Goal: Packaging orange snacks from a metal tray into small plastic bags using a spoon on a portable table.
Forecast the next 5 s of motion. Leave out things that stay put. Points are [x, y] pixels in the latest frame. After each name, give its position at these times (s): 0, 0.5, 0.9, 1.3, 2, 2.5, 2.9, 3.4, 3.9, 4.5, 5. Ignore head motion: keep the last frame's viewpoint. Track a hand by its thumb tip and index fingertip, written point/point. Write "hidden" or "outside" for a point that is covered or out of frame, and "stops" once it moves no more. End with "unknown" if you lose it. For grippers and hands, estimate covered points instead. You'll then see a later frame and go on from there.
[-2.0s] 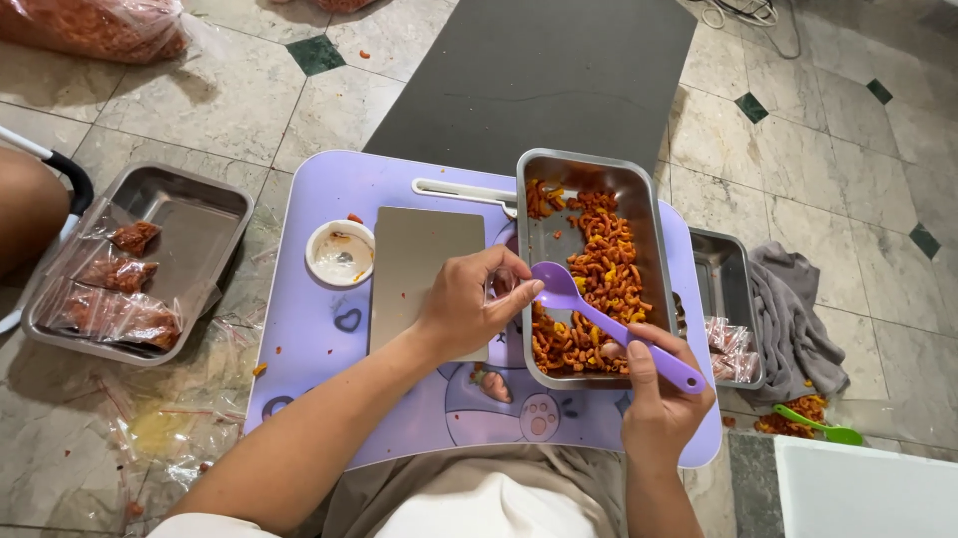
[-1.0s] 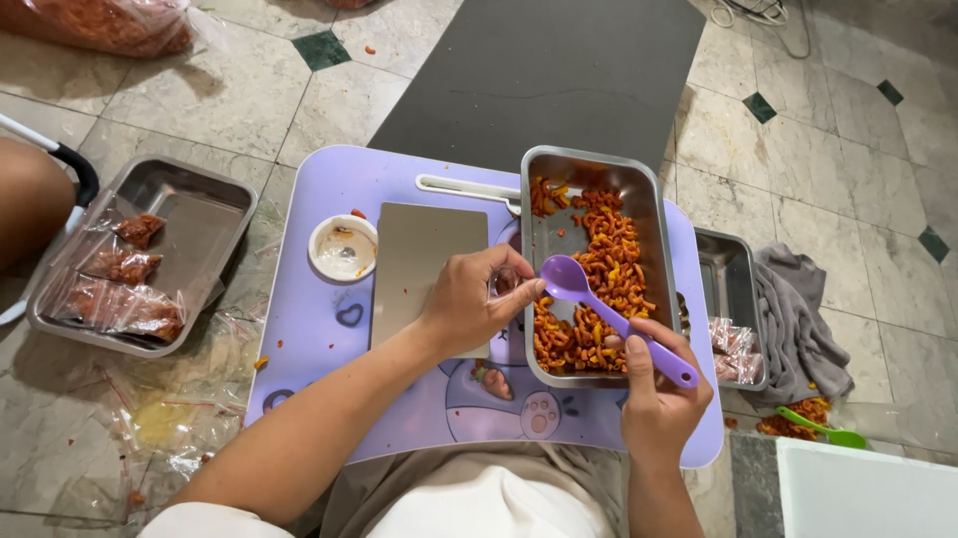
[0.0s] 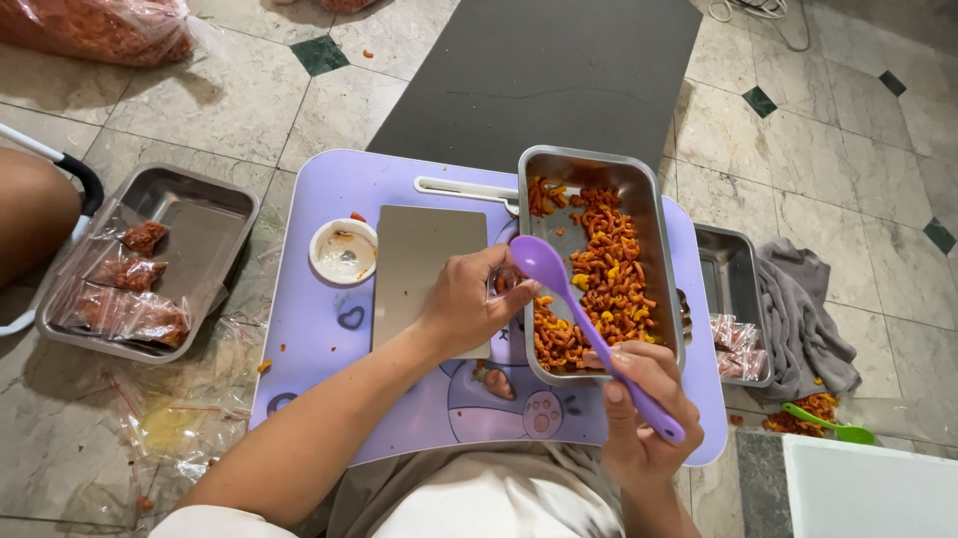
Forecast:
purple plastic spoon: [584, 323] [572, 226] [630, 291] [617, 241] [589, 258] [642, 313] stops
right hand: [615, 383]/[616, 359] [584, 262]/[574, 242] [651, 308]/[638, 291] [628, 266]/[620, 251] [606, 278]/[592, 259] [658, 344]/[659, 321] [651, 348]/[653, 325] stops

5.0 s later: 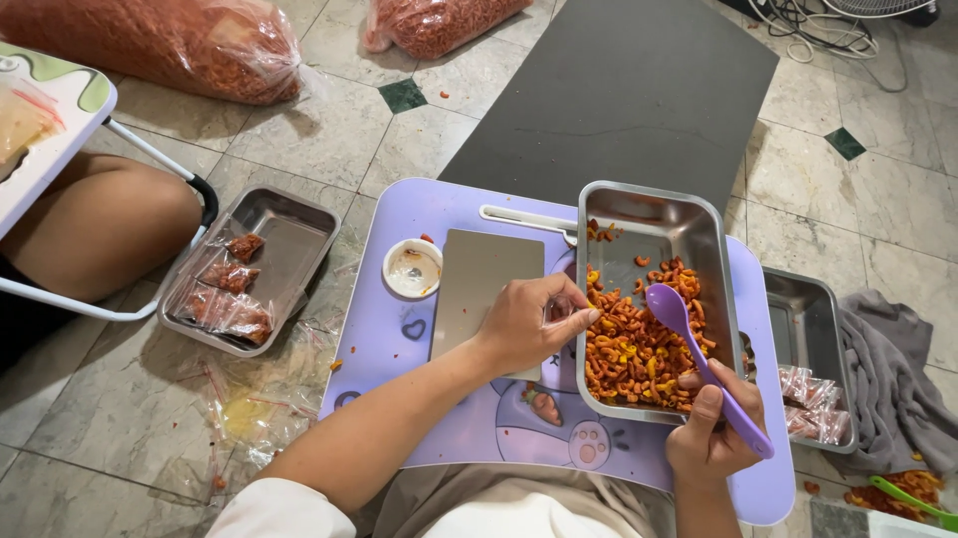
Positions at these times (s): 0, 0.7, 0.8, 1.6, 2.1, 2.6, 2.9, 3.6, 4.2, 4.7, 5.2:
small clear plastic bag: [557, 309] [558, 310] [558, 310] [558, 311] [559, 311] [565, 319] [562, 318] [567, 330] stops
left hand: [596, 314]/[581, 312] [596, 314]/[581, 313] [596, 314]/[581, 313] [598, 316]/[582, 313] [599, 315]/[584, 314] [601, 324]/[586, 320] [598, 322]/[583, 318] [595, 326]/[590, 320] [600, 330]/[582, 328] stops

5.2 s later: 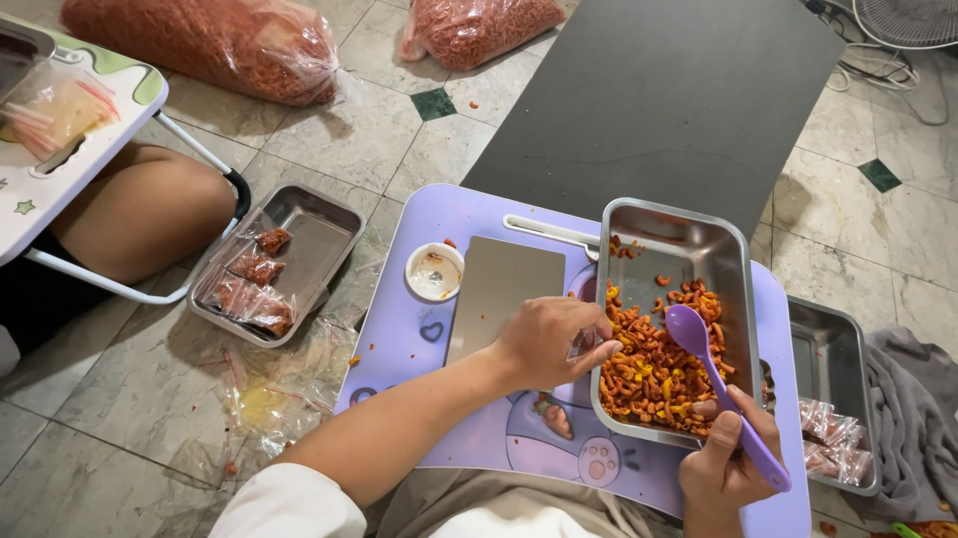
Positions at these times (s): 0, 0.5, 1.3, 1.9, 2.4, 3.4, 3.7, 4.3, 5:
purple plastic spoon: [714, 378] [712, 379] [713, 379] [713, 376] [734, 366] [708, 358] [659, 358] [679, 341] [716, 324]
small clear plastic bag: [585, 342] [584, 343] [585, 343] [585, 340] [576, 332] [571, 319] stops
left hand: [616, 347]/[601, 341] [616, 346]/[600, 340] [616, 346]/[601, 339] [616, 345]/[599, 341] [609, 333]/[596, 329] [600, 317]/[583, 317] [602, 319]/[587, 313] stops
right hand: [733, 413]/[734, 391] [732, 411]/[731, 390] [730, 410]/[730, 390] [732, 412]/[731, 389] [762, 393]/[756, 375] [737, 407]/[739, 382] [672, 416]/[675, 389] [703, 361]/[691, 340] [720, 349]/[714, 326]

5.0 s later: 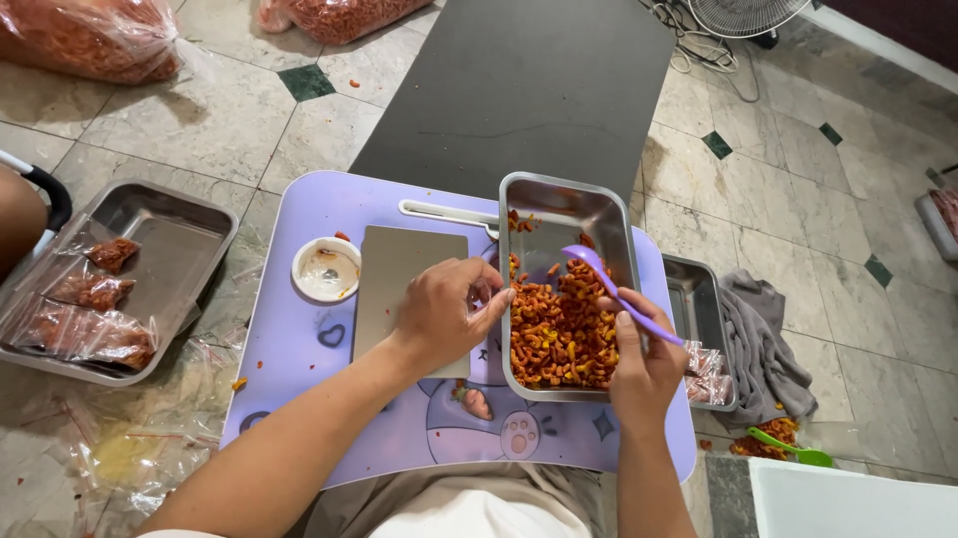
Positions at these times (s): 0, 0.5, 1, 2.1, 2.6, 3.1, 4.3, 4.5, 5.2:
purple plastic spoon: [614, 290] [636, 313] [622, 296] [632, 405] [592, 382] [613, 335] [612, 351] [610, 352] [583, 351]
right hand: [620, 313]/[613, 291] [640, 313]/[636, 316] [622, 305]/[618, 297] [669, 433]/[663, 414] [624, 393]/[611, 382] [637, 356]/[640, 343] [643, 362]/[636, 354] [643, 363]/[636, 353] [611, 358]/[607, 350]

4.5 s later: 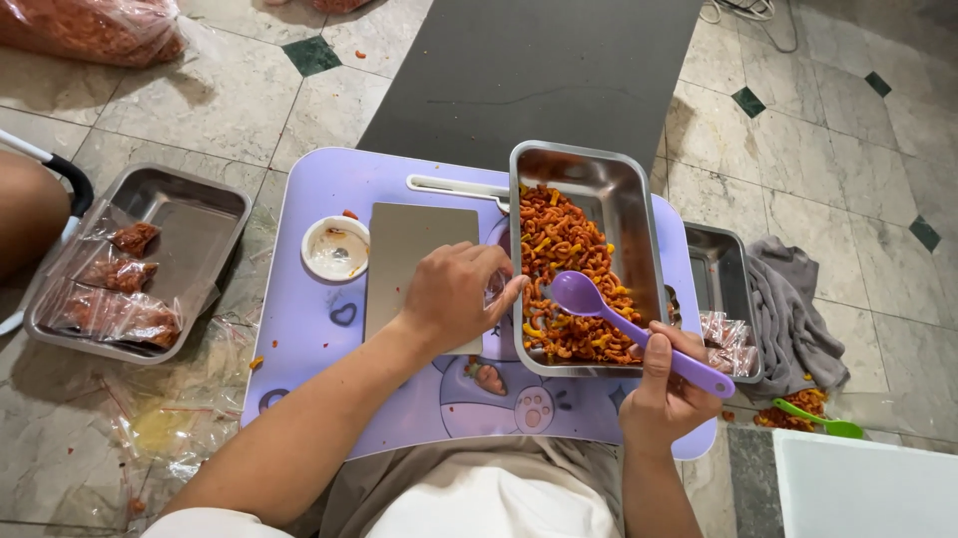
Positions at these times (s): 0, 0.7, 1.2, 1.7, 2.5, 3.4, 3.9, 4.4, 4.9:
purple plastic spoon: [626, 326] [598, 326] [592, 317] [589, 312] [591, 313] [582, 306] [598, 326] [614, 338] [629, 332]
right hand: [661, 337]/[653, 327] [626, 332]/[623, 324] [615, 329]/[618, 313] [627, 336]/[625, 321] [625, 339]/[623, 324] [600, 339]/[601, 321] [645, 346]/[636, 336] [679, 352]/[665, 348] [695, 350]/[679, 346]

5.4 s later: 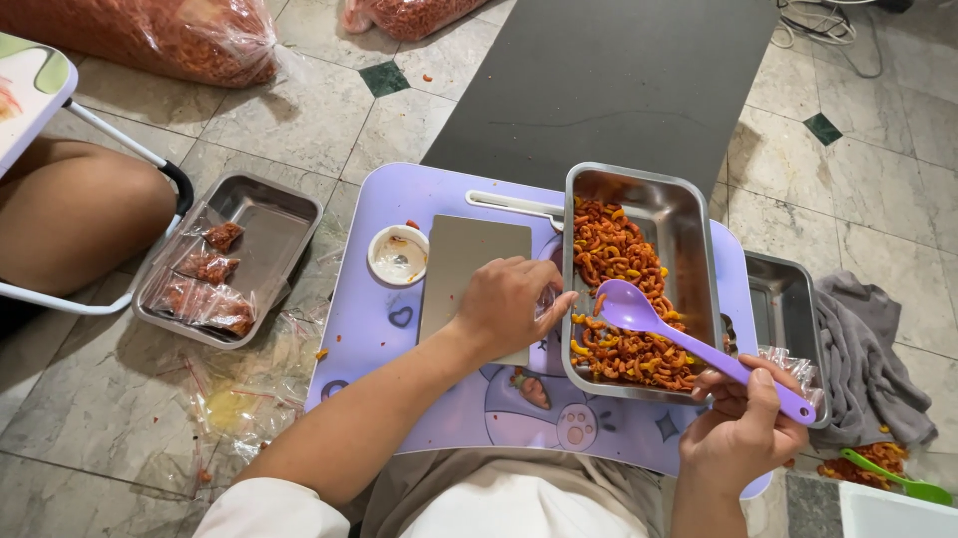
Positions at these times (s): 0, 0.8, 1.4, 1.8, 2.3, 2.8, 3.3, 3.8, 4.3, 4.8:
purple plastic spoon: [689, 342] [673, 328] [615, 333] [661, 345] [648, 360] [658, 359] [665, 378] [662, 327] [642, 332] [643, 355]
right hand: [756, 374]/[739, 365] [746, 373]/[729, 358] [654, 403]/[657, 378] [691, 381]/[687, 367] [705, 377]/[689, 369] [728, 376]/[706, 369] [739, 383]/[724, 385] [717, 399]/[714, 377] [682, 405]/[686, 383] [689, 378]/[680, 369]

